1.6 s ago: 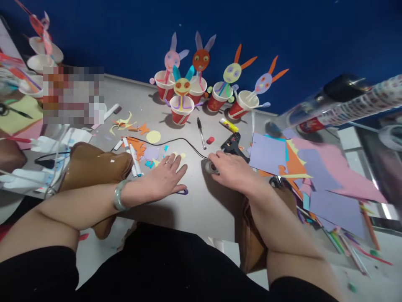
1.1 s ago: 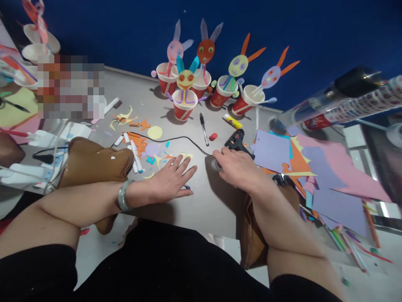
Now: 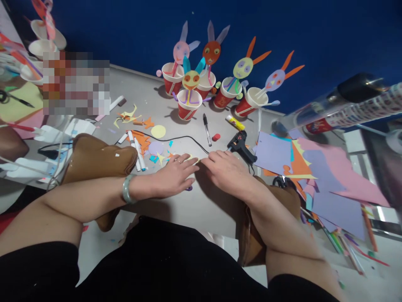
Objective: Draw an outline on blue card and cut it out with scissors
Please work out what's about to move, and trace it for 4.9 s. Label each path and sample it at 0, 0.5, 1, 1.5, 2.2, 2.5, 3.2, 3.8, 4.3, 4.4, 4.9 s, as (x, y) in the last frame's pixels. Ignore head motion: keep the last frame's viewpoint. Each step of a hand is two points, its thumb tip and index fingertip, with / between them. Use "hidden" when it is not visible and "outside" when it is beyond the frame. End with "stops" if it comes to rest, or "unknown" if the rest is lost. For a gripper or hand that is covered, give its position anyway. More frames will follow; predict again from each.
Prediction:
white marker pen: (134, 144) (134, 144) (134, 144) (134, 144) (139, 146) (169, 140) (215, 146) (217, 154) (224, 154) (226, 154) (228, 159)
white marker cap: hidden hidden hidden hidden (131, 135) (157, 129) (197, 152) (200, 160) (195, 162) (195, 163) (193, 168)
left hand: (193, 178)/(198, 169) (192, 202)/(191, 202) (189, 210)/(191, 209) (188, 212)/(191, 210) (189, 208)/(191, 206) (191, 198)/(197, 196) (195, 153)/(192, 155) (198, 166)/(192, 170) (199, 161)/(193, 174) (199, 161)/(192, 174) (200, 165)/(191, 181)
right hand: (209, 168)/(205, 166) (192, 166)/(194, 169) (151, 163)/(149, 162) (143, 164)/(141, 164) (149, 162)/(150, 160) (186, 158)/(178, 155) (222, 147)/(218, 141) (210, 153)/(204, 156) (222, 150)/(214, 155) (223, 149)/(214, 156) (226, 154)/(218, 159)

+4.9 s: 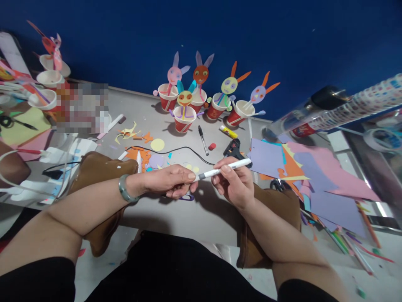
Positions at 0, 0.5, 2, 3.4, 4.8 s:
white marker pen: (225, 169) (224, 168) (229, 159) (224, 168) (209, 174)
white marker cap: (193, 179) (194, 174) (172, 162) stops
left hand: (199, 175)/(192, 191) (195, 177)/(188, 180) (181, 177)/(183, 177) (182, 184)/(185, 180) (185, 185)/(187, 180)
right hand: (222, 164)/(216, 168) (216, 159)/(219, 168) (217, 155)/(218, 161) (210, 165)/(211, 163) (198, 171)/(199, 169)

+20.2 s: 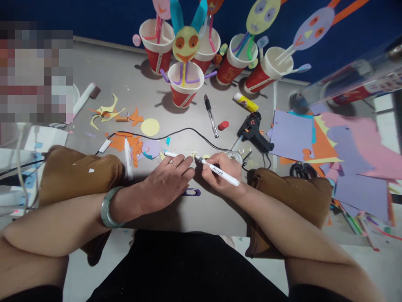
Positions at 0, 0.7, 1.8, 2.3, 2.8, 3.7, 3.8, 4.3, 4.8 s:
white marker pen: (219, 171) (220, 171) (241, 162) (220, 167) (211, 172) (208, 169) (208, 170) (233, 170) (227, 170)
small yellow paper cutout: (194, 155) (194, 155) (190, 156) (189, 155) (184, 148) stops
small yellow paper cutout: hidden hidden (208, 161) (207, 159) (199, 157) stops
left hand: (187, 179)/(190, 172) (187, 179)/(190, 172) (187, 179)/(185, 169) (190, 188)/(190, 172) (192, 185)/(192, 163) (192, 190)/(193, 169) (191, 190)/(192, 170) (192, 191)/(191, 172) (193, 199)/(196, 168)
right hand: (204, 164)/(207, 165) (204, 165)/(207, 164) (224, 155)/(226, 152) (215, 167)/(212, 165) (214, 172)/(201, 168) (209, 172)/(194, 167) (209, 171)/(195, 167) (217, 169)/(211, 148) (209, 164)/(209, 160)

